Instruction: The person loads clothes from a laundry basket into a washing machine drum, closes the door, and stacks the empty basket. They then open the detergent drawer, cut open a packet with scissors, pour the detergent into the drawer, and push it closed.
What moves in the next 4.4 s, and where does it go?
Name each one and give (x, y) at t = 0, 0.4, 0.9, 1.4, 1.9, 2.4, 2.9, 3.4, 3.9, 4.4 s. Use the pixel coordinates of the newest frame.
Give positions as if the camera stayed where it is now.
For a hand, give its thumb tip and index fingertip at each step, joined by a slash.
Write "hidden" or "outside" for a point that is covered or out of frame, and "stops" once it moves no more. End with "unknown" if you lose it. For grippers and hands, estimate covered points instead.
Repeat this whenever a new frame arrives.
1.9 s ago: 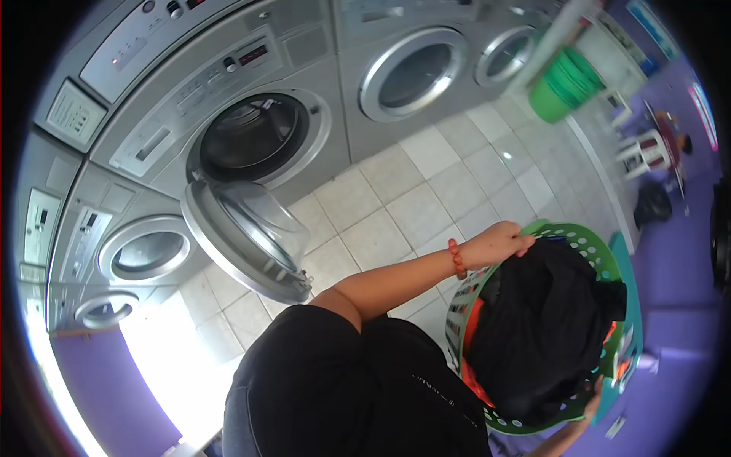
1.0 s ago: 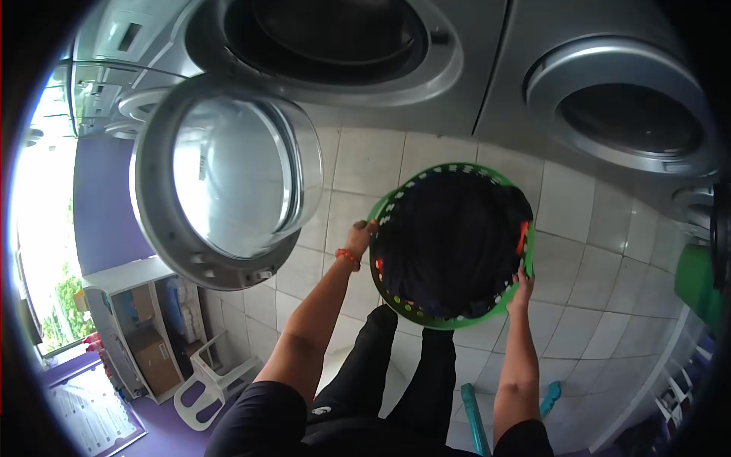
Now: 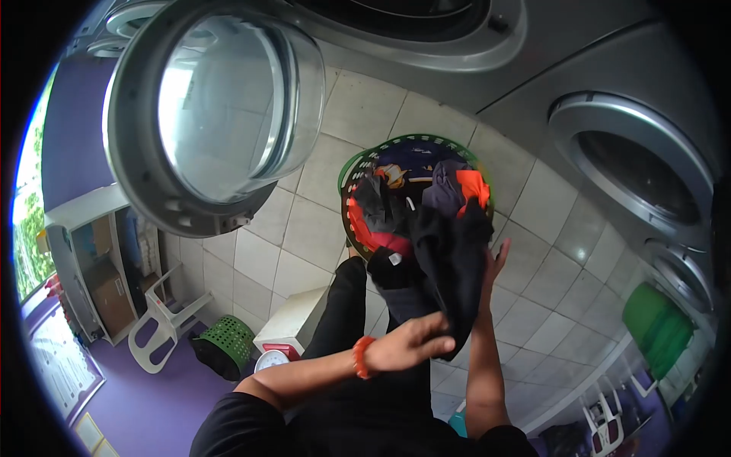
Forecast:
large black garment: (445, 274) (385, 299) outside hidden hidden hidden hidden hidden hidden hidden
gray and red shorts: (383, 215) (379, 168) (376, 134) (354, 98) (354, 98) (354, 98) (354, 98) (354, 98) (354, 98) (360, 90)
left hand: (451, 341)/(446, 335) (299, 265)/(311, 263) (312, 299)/(315, 302) (372, 295)/(373, 295) (356, 198)/(360, 193) (110, 136)/(135, 123) (144, 135)/(158, 127) (375, 240)/(363, 231) (372, 241)/(361, 236) (374, 246)/(367, 248)
right hand: (459, 265)/(485, 243) (409, 380)/(409, 345) outside (437, 221)/(430, 214) (439, 228)/(439, 216) (418, 201)/(421, 197) (407, 175)/(407, 171) (377, 117)/(383, 118) (397, 98)/(395, 96) (386, 100)/(388, 94)

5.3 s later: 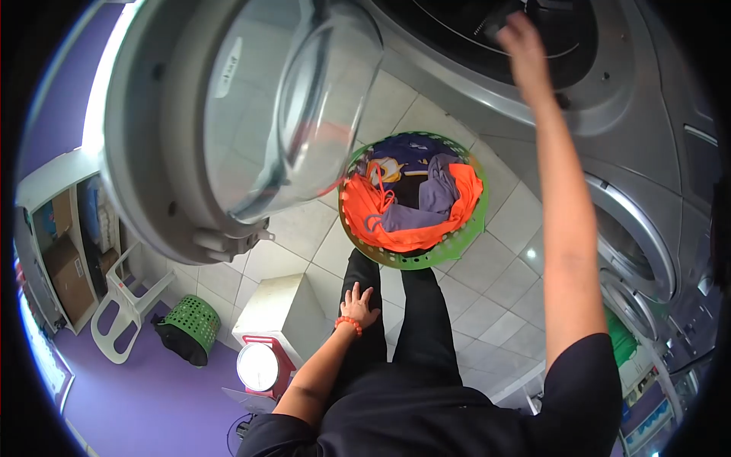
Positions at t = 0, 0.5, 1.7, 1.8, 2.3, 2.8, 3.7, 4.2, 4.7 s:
bright orange garment: (386, 226) (390, 233) (454, 84) (427, 41) hidden hidden outside stops
lavender garment: (427, 200) (427, 200) (427, 200) (427, 200) (430, 204) (432, 204) (378, 277) hidden hidden
left hand: (379, 314)/(372, 289) (381, 304)/(373, 285) (352, 288)/(350, 281) (358, 294)/(353, 287) (378, 320)/(370, 299) (375, 309)/(368, 295) (374, 255)/(373, 242) (375, 309)/(364, 295) (373, 273)/(367, 264)
right hand: (499, 42)/(499, 31) (447, 225)/(456, 207) (511, 103)/(497, 92) (527, 41)/(524, 30) (434, 231)/(435, 221) (433, 229)/(435, 226) (412, 285)/(402, 280) (441, 170)/(441, 151) (437, 234)/(442, 224)

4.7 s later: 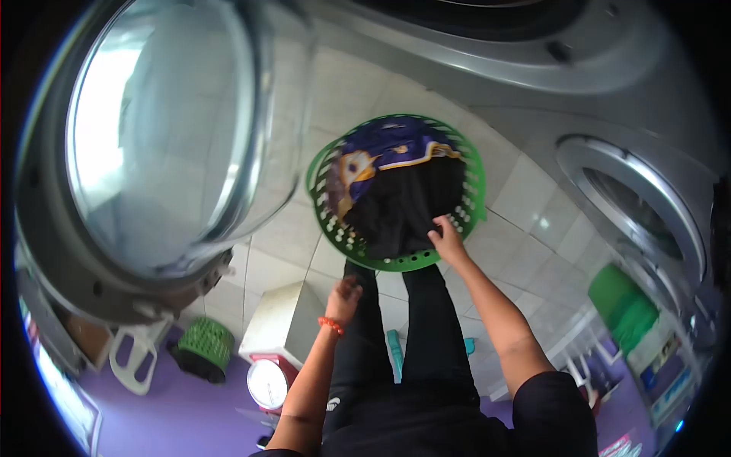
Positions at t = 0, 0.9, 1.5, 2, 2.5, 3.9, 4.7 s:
purple and yellow jersey: (392, 151) (444, 258) (502, 449) (463, 326) (416, 135) hidden hidden
black garment: (405, 208) (405, 208) (405, 208) (405, 208) (405, 208) (380, 343) hidden
left hand: (360, 286)/(354, 276) (412, 343)/(429, 326) outside (471, 334)/(485, 322) (352, 315)/(352, 305) (352, 331)/(367, 334) (375, 320)/(362, 299)
right hand: (430, 230)/(434, 217) (427, 246)/(440, 223) (470, 431)/(450, 410) (436, 343)/(432, 330) (471, 121)/(462, 96) (413, 357)/(393, 325) (409, 185)/(414, 155)

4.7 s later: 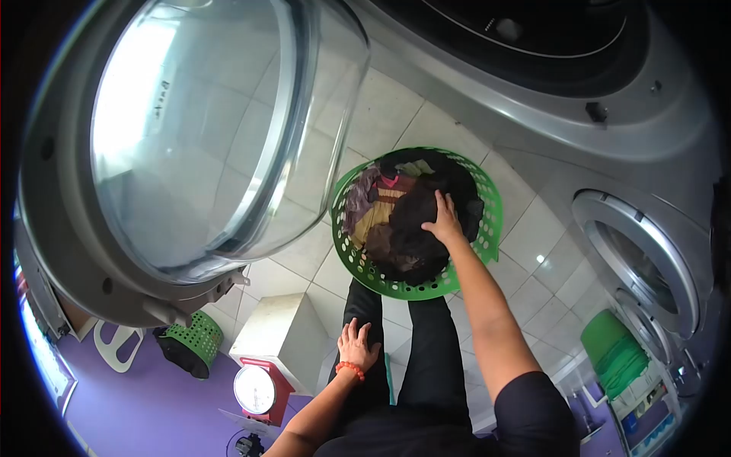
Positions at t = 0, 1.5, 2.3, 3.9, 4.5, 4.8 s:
brown garment: (384, 246) (384, 246) (384, 246) (384, 246) (393, 258) (417, 83)
right hand: (429, 218)/(439, 190) outside (346, 212)/(350, 201) (401, 267)/(404, 245) (398, 289)/(405, 287) (548, 68)/(537, 54)

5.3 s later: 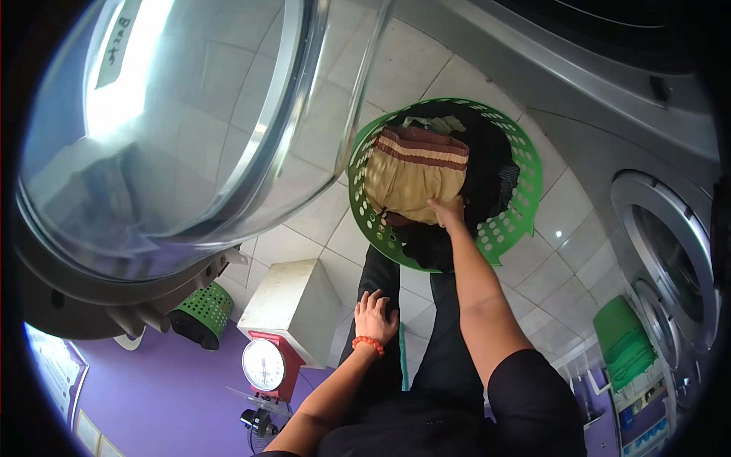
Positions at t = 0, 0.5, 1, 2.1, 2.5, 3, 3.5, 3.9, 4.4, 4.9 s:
tan shorts with brown waistband: (416, 175) (427, 261) hidden hidden hidden hidden hidden hidden hidden hidden
black garment: (485, 163) (485, 163) (485, 163) (435, 304) (470, 236) hidden hidden hidden hidden hidden
dark gray striped garment: (507, 181) (507, 181) (507, 181) (507, 181) (507, 181) (507, 181) (507, 181) (507, 181) (493, 230) (527, 348)
left hand: (395, 313)/(386, 298) (392, 310)/(385, 297) (392, 310)/(386, 297) (404, 350)/(418, 321) (391, 312)/(381, 295) (404, 322)/(393, 301) (403, 322)/(396, 303) (401, 319)/(395, 304) (406, 297)/(395, 270) (481, 341)/(495, 323)
right hand: (432, 201)/(450, 195) (457, 252)/(449, 248) (555, 35)/(540, 29) (451, 354)/(459, 301) (506, 256)/(504, 231) (475, 139)/(470, 130) (453, 235)/(449, 233) (475, 191)/(469, 180) (523, 279)/(522, 264) (532, 376)/(532, 326)

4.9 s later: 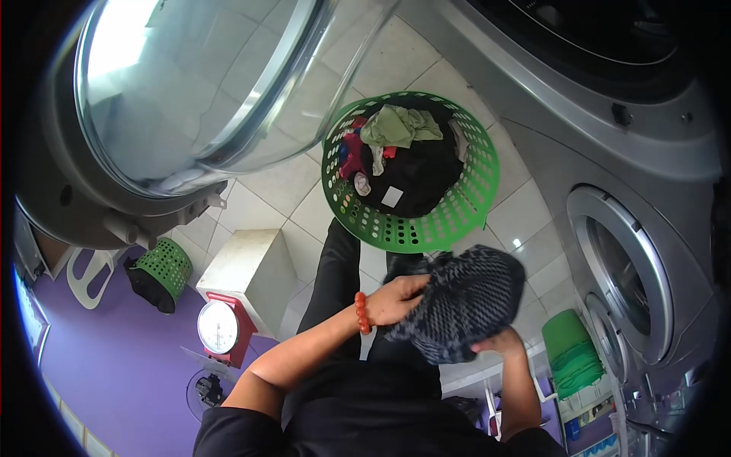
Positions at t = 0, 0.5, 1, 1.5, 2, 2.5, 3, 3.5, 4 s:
dark gray striped garment: (463, 303) (608, 5) hidden hidden hidden hidden hidden hidden hidden
light green cloth: (399, 126) (399, 126) (397, 124) (404, 154) (438, 175) (434, 219) hidden hidden hidden
charcoal garment with white label: (413, 183) (413, 183) (413, 183) (413, 183) (413, 183) (413, 183) (413, 183) (402, 178) (385, 258)
left hand: (424, 303)/(438, 290) (353, 286)/(345, 271) (352, 284)/(345, 269) (349, 284)/(343, 270) (347, 282)/(342, 270) (348, 281)/(345, 271) (348, 280)/(345, 272) (344, 280)/(341, 269) (385, 243)/(393, 216)

